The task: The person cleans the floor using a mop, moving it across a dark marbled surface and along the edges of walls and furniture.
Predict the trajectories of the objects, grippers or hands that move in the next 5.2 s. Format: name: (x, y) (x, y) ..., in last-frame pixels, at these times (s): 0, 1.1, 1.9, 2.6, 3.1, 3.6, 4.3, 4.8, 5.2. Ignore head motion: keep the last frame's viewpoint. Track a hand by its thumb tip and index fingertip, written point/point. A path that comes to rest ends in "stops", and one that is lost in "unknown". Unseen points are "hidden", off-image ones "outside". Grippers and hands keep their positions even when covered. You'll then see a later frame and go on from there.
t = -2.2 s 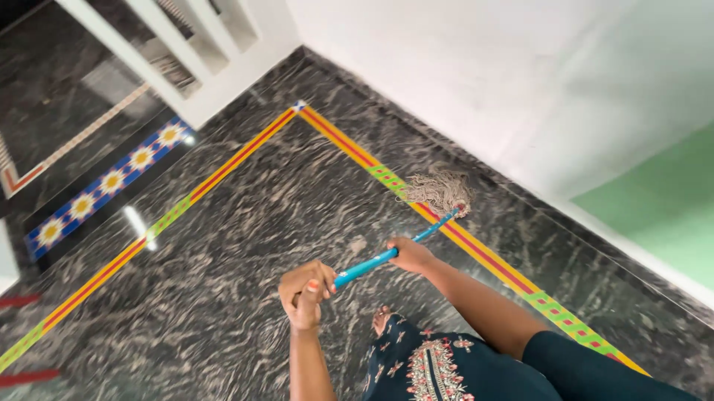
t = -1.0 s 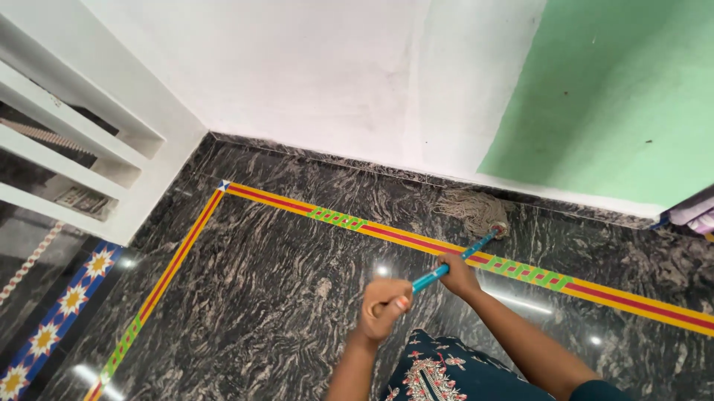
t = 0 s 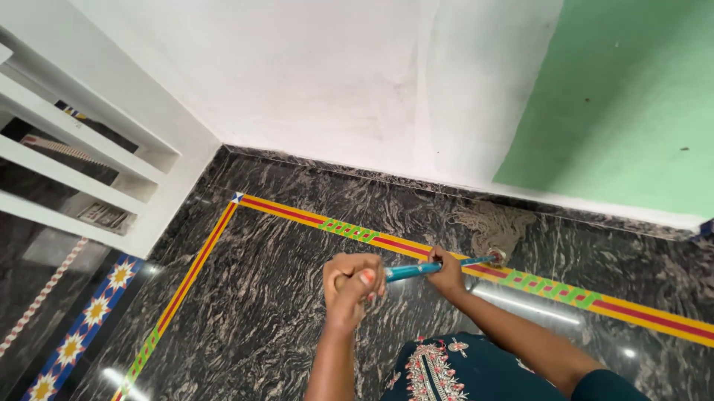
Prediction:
string mop with blue handle: (471, 262) (441, 210) (489, 226) (475, 260) (348, 343) (372, 357) (587, 357) outside outside
left hand: (369, 274)/(366, 296) (292, 339)/(314, 351) (336, 301)/(343, 323) (345, 355)/(354, 378) outside outside outside outside outside
right hand: (422, 265)/(432, 266) (407, 264)/(402, 259) (443, 266)/(442, 259) (431, 269)/(439, 267) (343, 387)/(341, 376) outside/(345, 399) (509, 372)/(506, 354) (611, 377)/(618, 360) outside

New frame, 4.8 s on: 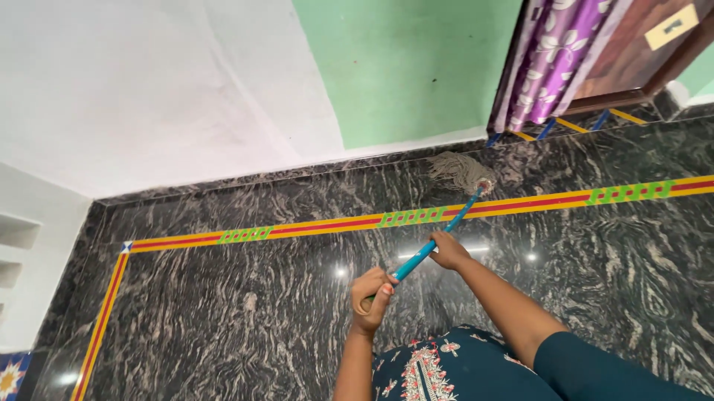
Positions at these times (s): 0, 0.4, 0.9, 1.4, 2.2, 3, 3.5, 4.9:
string mop with blue handle: (455, 221) (452, 242) (421, 285) (300, 314) (216, 355) (157, 375) (161, 299) outside
left hand: (390, 284)/(389, 296) (386, 316)/(374, 322) (294, 355)/(302, 371) outside outside outside (247, 341)/(247, 347) outside
right hand: (427, 252)/(428, 238) (410, 268)/(422, 271) (379, 294)/(393, 296) (286, 364)/(286, 347) outside/(272, 397) outside (251, 342)/(224, 341) outside

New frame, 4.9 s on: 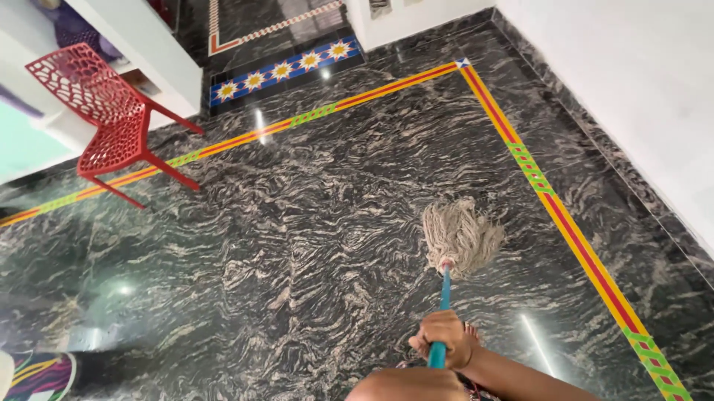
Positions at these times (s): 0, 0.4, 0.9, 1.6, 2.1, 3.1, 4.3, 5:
string mop with blue handle: (446, 285) (448, 222) (440, 196) (416, 306) (442, 304) (567, 359) outside (577, 298)
left hand: (462, 396)/(440, 395) (509, 340)/(506, 332) (458, 307)/(455, 305) outside outside outside unknown
right hand: (412, 339)/(438, 346) (443, 259)/(456, 272) (444, 280)/(435, 258) (379, 369)/(403, 362) (405, 371)/(407, 356) outside outside (569, 349)/(573, 342)

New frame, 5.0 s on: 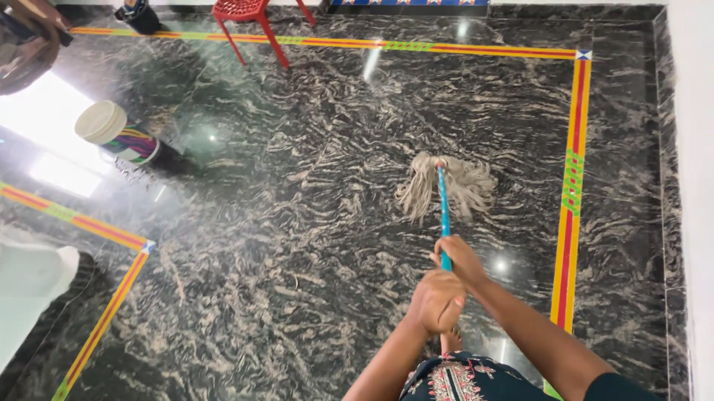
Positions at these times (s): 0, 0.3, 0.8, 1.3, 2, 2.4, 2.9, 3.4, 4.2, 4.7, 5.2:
string mop with blue handle: (444, 207) (437, 156) (418, 106) (419, 68) (449, 15) (440, 4) outside (344, 0) (392, 7) outside (326, 8)
left hand: (461, 302)/(454, 304) (433, 231)/(433, 237) (399, 133)/(400, 158) (406, 122)/(400, 131) (429, 62)/(427, 65) (424, 51)/(428, 52) outside outside/(304, 2) (385, 43)/(382, 49) (347, 14)/(348, 30) outside/(268, 18)
right hand: (434, 257)/(440, 254) (428, 231)/(423, 213) (392, 166)/(406, 170) (397, 133)/(409, 134) (428, 84)/(434, 61) (426, 66)/(426, 52) (360, 46)/(370, 50) (326, 49)/(335, 56) (387, 67)/(386, 55) (344, 40)/(348, 44) (298, 65)/(301, 63)

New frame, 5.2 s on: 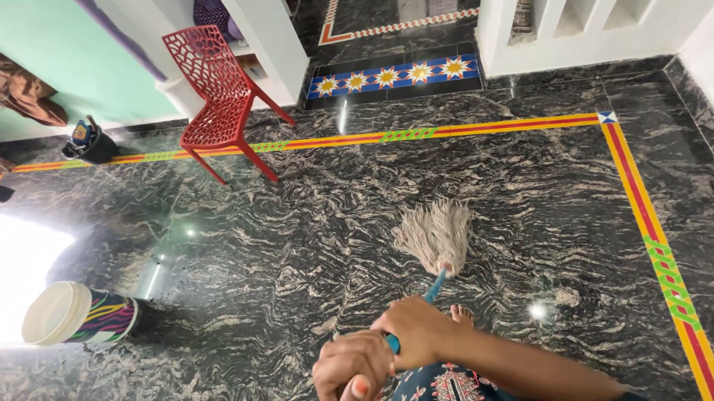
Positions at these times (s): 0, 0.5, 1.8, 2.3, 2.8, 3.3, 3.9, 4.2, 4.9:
string mop with blue handle: (437, 284) (434, 263) (439, 205) (427, 261) (416, 193) (406, 160) (395, 232) (384, 256) (375, 153)
left hand: (359, 383)/(369, 390) (383, 356)/(386, 362) (435, 285)/(432, 292) (455, 328)/(448, 332) (450, 251)/(444, 263) (442, 215)/(438, 225) (361, 291)/(371, 297) (367, 324)/(372, 320) (407, 187)/(402, 197)
right hand: (387, 359)/(384, 343) (389, 323)/(399, 314) (409, 268)/(426, 266) (406, 313)/(421, 320) (416, 237)/(422, 232) (441, 245)/(440, 217) (368, 285)/(376, 280) (363, 290)/(384, 293) (384, 180)/(393, 191)

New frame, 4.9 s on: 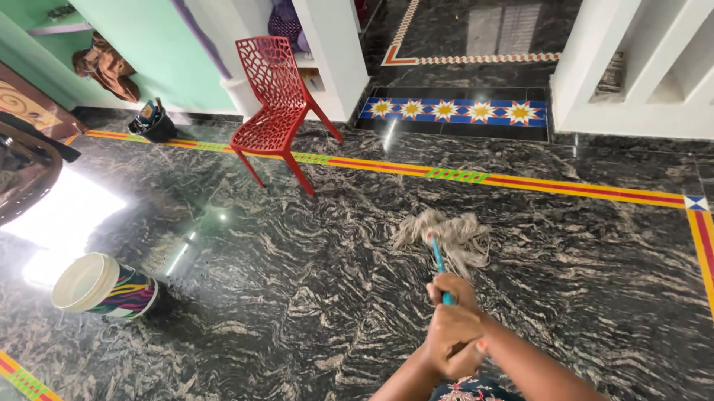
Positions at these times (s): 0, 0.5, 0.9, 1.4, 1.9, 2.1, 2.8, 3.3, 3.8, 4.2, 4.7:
string mop with blue handle: (437, 256) (426, 187) (434, 187) (411, 172) (390, 132) (384, 124) (332, 121) (328, 97) (332, 95) (317, 98) (269, 106)
left hand: (483, 343)/(471, 348) (432, 255)/(436, 252) (450, 233)/(451, 240) (408, 220)/(414, 232) (393, 190)/(395, 188) (380, 178)/(386, 176) (321, 120)/(324, 129) (329, 110)/(330, 113) (337, 121)/(341, 120) (314, 118)/(314, 121) (226, 109)/(230, 125)
right hand: (438, 276)/(446, 292) (434, 285)/(431, 247) (419, 238)/(430, 241) (387, 230)/(406, 229) (387, 193)/(381, 171) (388, 201)/(388, 177) (330, 159)/(343, 165) (328, 131)/(339, 135) (341, 135)/(332, 124) (322, 140)/(318, 141) (251, 151)/(263, 153)

